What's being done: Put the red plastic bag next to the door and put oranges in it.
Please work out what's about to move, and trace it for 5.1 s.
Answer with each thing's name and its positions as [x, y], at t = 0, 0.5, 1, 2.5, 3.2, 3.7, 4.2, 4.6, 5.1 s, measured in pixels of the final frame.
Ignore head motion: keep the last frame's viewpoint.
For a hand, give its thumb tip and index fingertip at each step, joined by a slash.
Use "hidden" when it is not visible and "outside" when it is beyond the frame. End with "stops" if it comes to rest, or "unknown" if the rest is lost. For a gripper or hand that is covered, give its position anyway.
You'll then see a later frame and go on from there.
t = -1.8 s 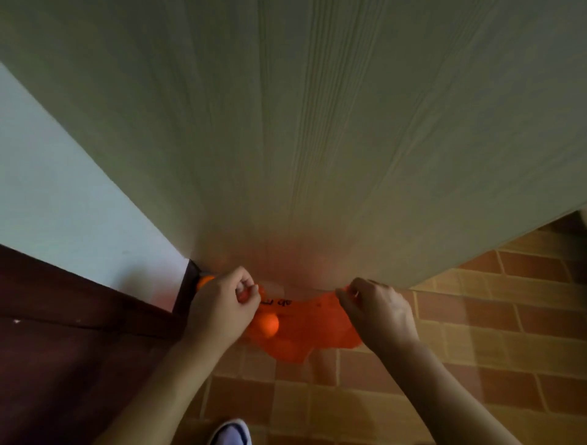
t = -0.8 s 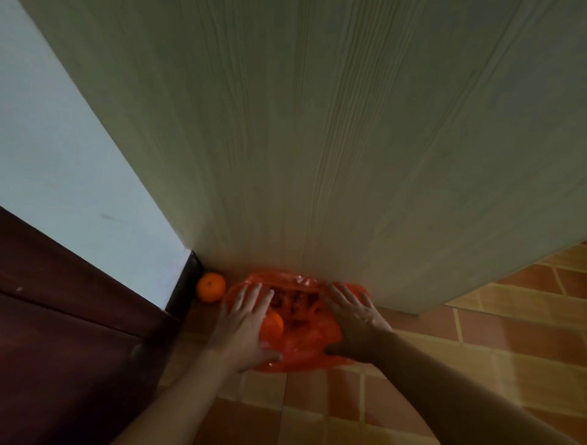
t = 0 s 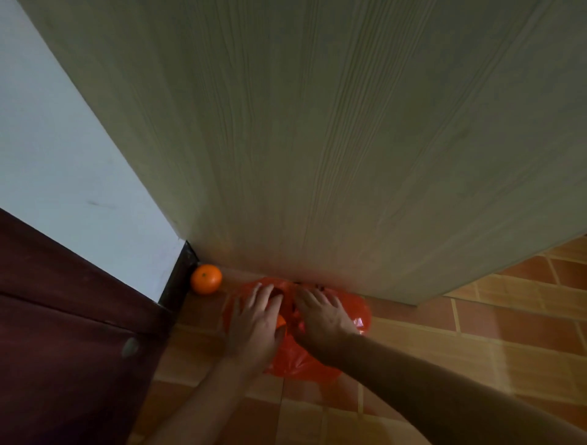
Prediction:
red plastic bag with black print: [298, 335] [307, 334] [312, 341] [303, 344] [301, 342] [312, 340] [313, 340] [312, 343] [312, 337]
orange: [278, 323] [278, 323] [278, 323] [278, 323] [278, 323] [278, 323] [278, 323] [278, 323] [298, 334]
orange: [206, 279] [206, 279] [206, 279] [208, 277] [214, 280] [311, 330] [314, 328] [310, 326] [310, 322]
left hand: [285, 327]/[280, 298] [268, 354]/[269, 297] [296, 372]/[294, 326] [229, 303]/[213, 275] [218, 297]/[219, 268] [310, 350]/[323, 316] [307, 339]/[309, 308] [269, 358]/[268, 331] [265, 324]/[268, 313]
right hand: [289, 325]/[289, 287] [361, 332]/[347, 294] [316, 333]/[303, 308] [310, 311]/[303, 291] [338, 316]/[326, 296] [361, 320]/[336, 301] [370, 316]/[355, 310] [363, 320]/[361, 320] [339, 301]/[341, 296]

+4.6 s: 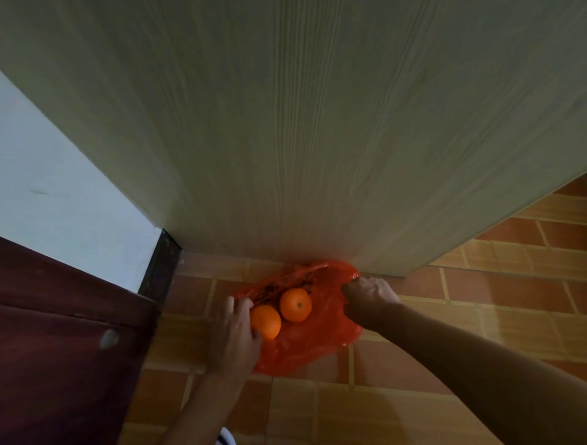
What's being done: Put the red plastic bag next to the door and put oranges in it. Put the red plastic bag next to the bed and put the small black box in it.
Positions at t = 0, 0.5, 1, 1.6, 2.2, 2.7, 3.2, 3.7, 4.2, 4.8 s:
red plastic bag with black print: [298, 321] [295, 315] [315, 317] hidden hidden hidden hidden hidden hidden hidden
orange: [264, 322] [265, 318] [275, 291] hidden hidden hidden hidden hidden hidden hidden
orange: [295, 305] [293, 301] [320, 290] hidden hidden hidden hidden hidden hidden hidden
left hand: [255, 340]/[253, 313] [247, 306]/[249, 295] [226, 294]/[240, 271] unknown
right hand: [349, 295]/[347, 295] [322, 278]/[323, 272] [412, 297]/[417, 307] unknown

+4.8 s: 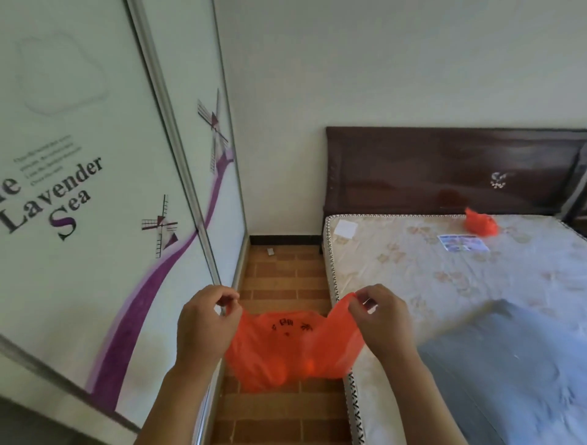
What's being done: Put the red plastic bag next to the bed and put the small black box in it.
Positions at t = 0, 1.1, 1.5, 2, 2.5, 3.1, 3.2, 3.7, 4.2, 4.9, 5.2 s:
red plastic bag with black print: [292, 347] [266, 261] [268, 248] [268, 290] [260, 316] [255, 325] [255, 328] [254, 334] [249, 338] [252, 342] [255, 344]
orange: hidden hidden [257, 258] [256, 298] [251, 319] hidden hidden hidden hidden hidden hidden
orange: hidden [271, 273] [271, 259] [269, 303] [261, 321] hidden hidden hidden hidden [256, 353] [256, 353]
left hand: [237, 305]/[237, 298] [234, 244]/[234, 239] [238, 246]/[237, 240] [246, 285]/[248, 278] [244, 319]/[245, 312] [248, 319]/[248, 318] [250, 324]/[248, 323] [255, 343]/[249, 327] [258, 346]/[258, 346] [253, 346]/[248, 331] [250, 353]/[245, 336]
right hand: [354, 301]/[351, 303] [310, 249]/[308, 249] [304, 245]/[302, 242] [297, 298]/[295, 291] [273, 320]/[277, 320] [264, 320]/[267, 325] [263, 327]/[264, 331] [259, 331]/[259, 325] [255, 345]/[255, 328] [257, 347]/[257, 330] [270, 347]/[268, 331]

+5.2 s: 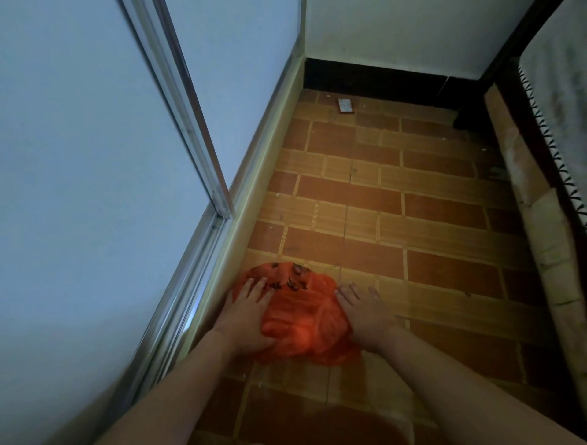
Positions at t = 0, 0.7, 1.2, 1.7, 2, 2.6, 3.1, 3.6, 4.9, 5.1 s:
red plastic bag with black print: [298, 314] [289, 313] [291, 314] [295, 304] [301, 308] [312, 305] [308, 309] [294, 311] [318, 304] [336, 300]
orange: [297, 338] [297, 338] [297, 338] [297, 338] [297, 338] hidden hidden hidden [310, 337] [318, 334]
small black box: [388, 336] [388, 336] [388, 336] [388, 336] [388, 336] [382, 345] [395, 331] [328, 292] [313, 303] [323, 296]
left hand: [283, 338]/[272, 285] [287, 356]/[280, 326] [291, 342]/[276, 345] [285, 323]/[286, 284] [283, 326]/[285, 287] [308, 336]/[305, 306] [289, 338]/[283, 306] [282, 339]/[277, 309] [293, 282]/[292, 281] [294, 270]/[291, 266]
right hand: [338, 329]/[335, 285] [308, 317]/[298, 284] [331, 297]/[309, 259] [318, 326]/[306, 275] [342, 325]/[337, 289] [395, 355]/[371, 319] [400, 342]/[390, 316] [329, 309]/[323, 272] [361, 275]/[362, 282] [392, 261]/[389, 265]

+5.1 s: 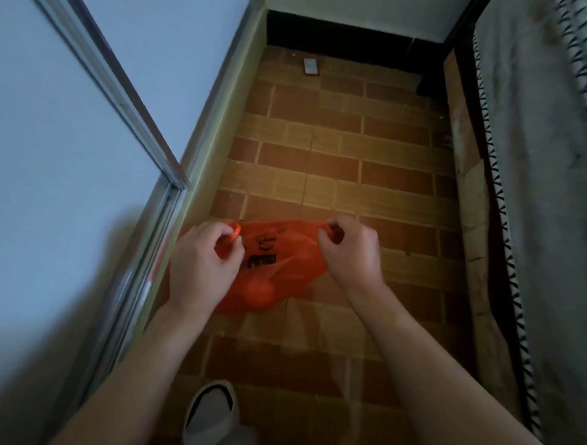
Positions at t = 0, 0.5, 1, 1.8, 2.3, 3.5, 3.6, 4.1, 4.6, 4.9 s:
red plastic bag with black print: [273, 264] [337, 194] hidden hidden hidden outside outside outside outside [372, 28]
orange: [260, 293] [339, 250] hidden hidden hidden outside outside hidden hidden hidden
small black box: [262, 261] [413, 204] hidden hidden hidden outside outside outside outside [378, 27]
left hand: [236, 239]/[233, 236] [157, 124]/[147, 128] unknown
right hand: [325, 229]/[321, 233] [502, 173]/[500, 175] unknown

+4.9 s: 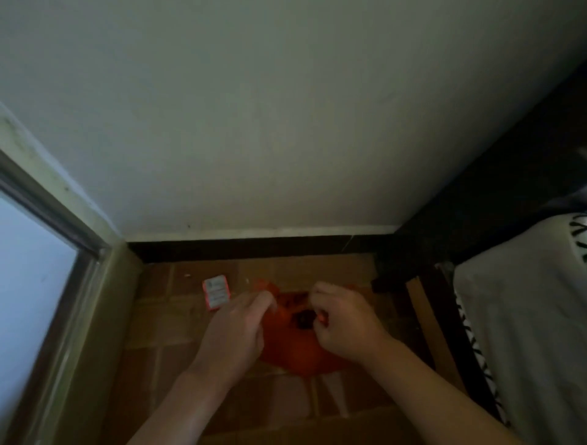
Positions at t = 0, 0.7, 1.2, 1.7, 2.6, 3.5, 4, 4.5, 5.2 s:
red plastic bag with black print: [295, 335] [305, 336] [313, 337] [303, 334] [303, 337] [296, 335] [280, 339] stops
small white packet with red border: [216, 292] [216, 292] [216, 292] [216, 292] [216, 292] [216, 292] [221, 292] [221, 292] [216, 277]
left hand: [253, 323]/[273, 313] [286, 340]/[279, 310] [297, 367]/[298, 337] [292, 332]/[286, 329] [291, 331]/[280, 339] [268, 345]/[271, 305] [230, 299]/[225, 283] [225, 307]/[218, 273] [210, 280]/[211, 277]
right hand: [320, 318]/[324, 318] [317, 356]/[316, 292] [349, 353]/[324, 319] [355, 317]/[348, 297] [348, 324]/[340, 293] [330, 327]/[326, 299] [312, 306]/[306, 295] [308, 315]/[298, 304] [313, 317]/[305, 310]

